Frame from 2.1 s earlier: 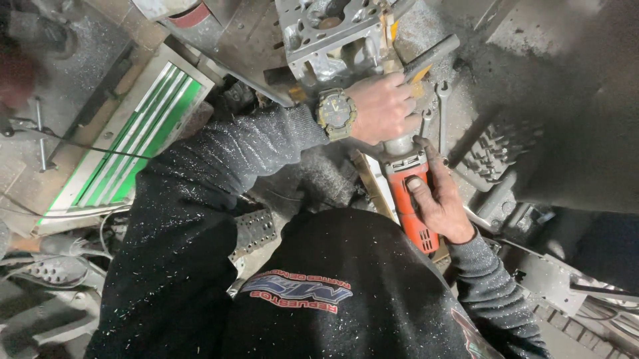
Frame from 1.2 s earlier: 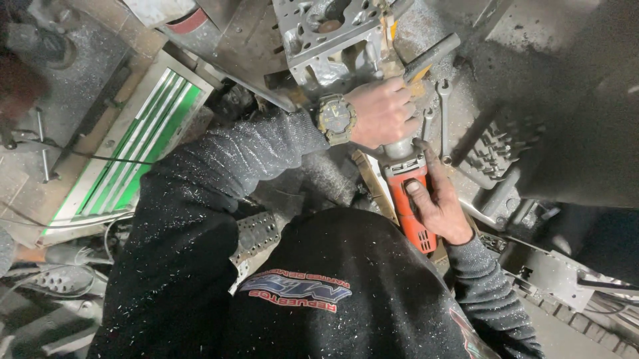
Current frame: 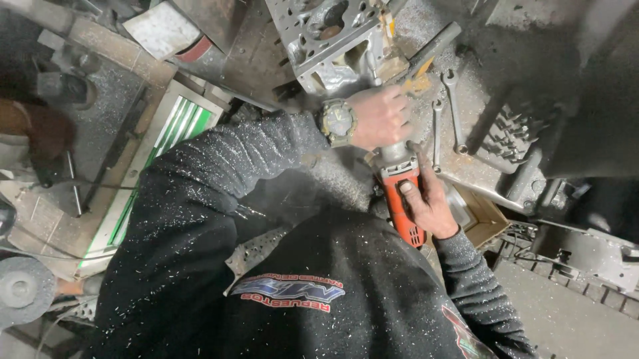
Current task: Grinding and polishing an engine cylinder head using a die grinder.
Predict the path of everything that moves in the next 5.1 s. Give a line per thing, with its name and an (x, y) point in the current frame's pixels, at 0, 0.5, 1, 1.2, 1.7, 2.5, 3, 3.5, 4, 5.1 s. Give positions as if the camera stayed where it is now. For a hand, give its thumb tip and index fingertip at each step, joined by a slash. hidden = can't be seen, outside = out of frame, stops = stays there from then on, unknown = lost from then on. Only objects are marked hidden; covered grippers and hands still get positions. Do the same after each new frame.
orange and silver die grinder: (396, 164) (397, 165) (396, 165) (397, 163) (397, 165) (396, 164) (394, 168) (389, 171) (385, 170) (381, 174)
left hand: (388, 123)/(400, 125) (396, 123)/(400, 126) (394, 123)/(398, 126) (394, 123)/(398, 126) (392, 123)/(400, 127) (402, 125)/(399, 129) (395, 125)/(399, 130) (387, 130)/(398, 136) (392, 138)/(397, 131) (398, 144)/(397, 139)
right hand: (403, 186)/(414, 147) (403, 184)/(414, 147) (401, 185)/(414, 147) (401, 184)/(414, 146) (401, 186)/(413, 148) (400, 187)/(411, 149) (397, 187)/(412, 150) (389, 192)/(409, 156) (383, 191)/(405, 161) (378, 197)/(401, 167)

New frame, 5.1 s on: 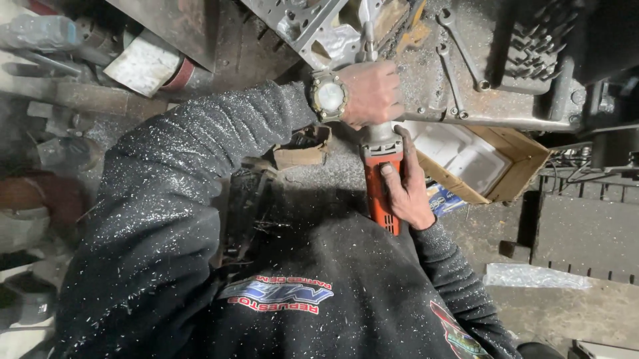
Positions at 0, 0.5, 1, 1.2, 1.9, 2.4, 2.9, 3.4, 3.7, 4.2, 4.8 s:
left hand: (391, 106)/(388, 102) (390, 108)/(383, 102) (394, 103)/(387, 102) (391, 103)/(387, 100) (395, 107)/(388, 104) (391, 107)/(386, 104) (387, 99)/(383, 99) (381, 93)/(373, 94) stops
right hand: (384, 168)/(398, 130) (383, 169)/(397, 130) (382, 169)/(398, 130) (383, 169)/(398, 130) (382, 170)/(399, 131) (380, 170)/(398, 132) (380, 168)/(395, 128) (381, 162)/(395, 119) (379, 161)/(396, 117) (380, 161)/(394, 118) (378, 162)/(389, 123)

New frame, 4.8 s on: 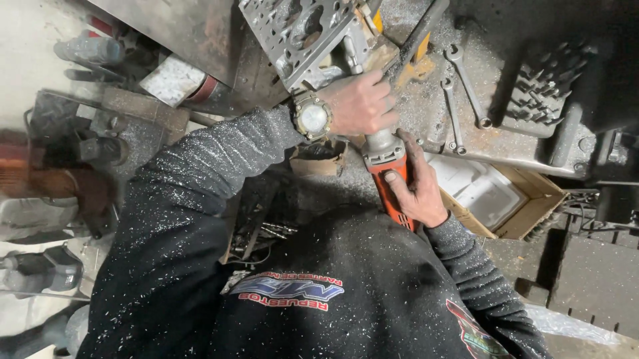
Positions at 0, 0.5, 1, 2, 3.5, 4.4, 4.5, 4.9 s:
left hand: (394, 109)/(383, 107) (394, 102)/(381, 104) (389, 105)/(381, 103) (392, 105)/(376, 108) (385, 99)/(371, 104) (380, 103)/(367, 109) stops
right hand: (384, 173)/(397, 136) (386, 170)/(403, 129) (385, 173)/(401, 129) (382, 171)/(394, 130) (387, 166)/(393, 124) (388, 168)/(391, 125) (387, 170)/(389, 127) (387, 171)/(388, 130)

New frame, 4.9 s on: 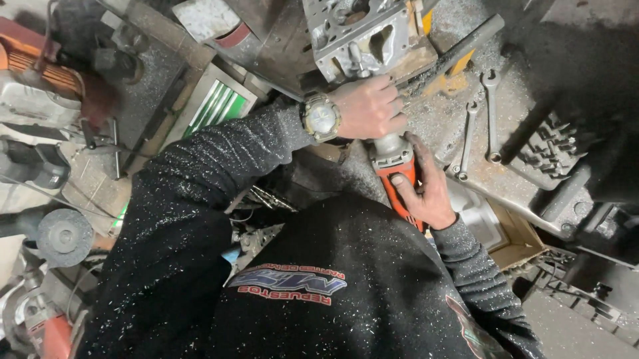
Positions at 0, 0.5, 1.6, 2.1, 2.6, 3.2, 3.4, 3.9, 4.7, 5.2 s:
left hand: (403, 110)/(392, 114) (406, 110)/(395, 114) (409, 108)/(397, 112) (411, 109)/(402, 109) (404, 114)/(393, 115) (407, 112)/(395, 117) (404, 115)/(394, 118) (410, 120)/(396, 123) stops

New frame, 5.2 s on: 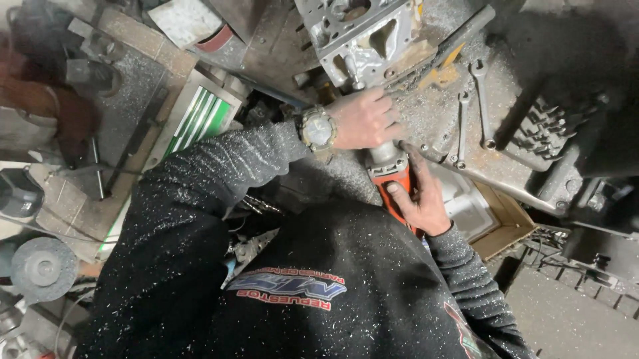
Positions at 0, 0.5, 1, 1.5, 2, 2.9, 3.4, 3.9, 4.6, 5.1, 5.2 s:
orange and silver die grinder: (386, 165) (391, 165) (391, 166) (393, 165) (397, 166) (399, 161) (399, 167) (401, 165) (395, 161) stops
left hand: (403, 120)/(390, 124) (401, 123)/(390, 125) (393, 127)/(389, 127) (399, 125)/(392, 127) (403, 124)/(398, 127) (404, 120)/(400, 124) (407, 125)/(401, 127) (407, 119)/(404, 123) (396, 123)/(397, 124) (396, 118)/(393, 120) (394, 119)/(391, 121)

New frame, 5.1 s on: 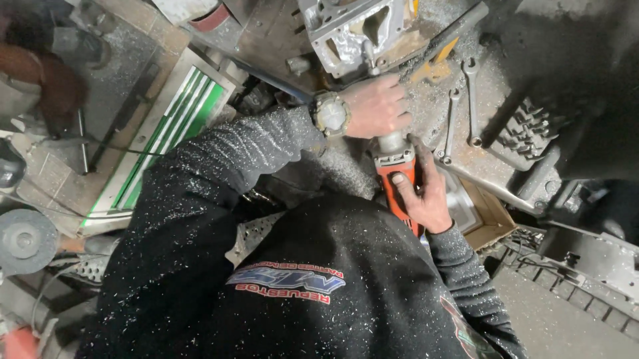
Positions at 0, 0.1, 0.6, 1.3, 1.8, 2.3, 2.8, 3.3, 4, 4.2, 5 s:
orange and silver die grinder: (392, 155) (391, 158) (389, 161) stops
left hand: (400, 115)/(396, 117) (398, 116)/(394, 118) (393, 117)/(389, 122) (390, 119)/(388, 123) (392, 119)/(389, 122) (386, 121)/(389, 125) (390, 120)/(386, 124) (388, 122)/(385, 124) (393, 129)/(387, 132) (396, 128)/(389, 131) (399, 120)/(387, 124)
right hand: (391, 177)/(408, 140) (390, 177)/(406, 138) (391, 180)/(404, 140) (388, 178)/(402, 142) (387, 178)/(402, 142) (388, 181)/(403, 146) (388, 182)/(403, 145) (386, 183)/(398, 146) (386, 190)/(400, 153) (388, 189)/(403, 153) (387, 181)/(402, 142)

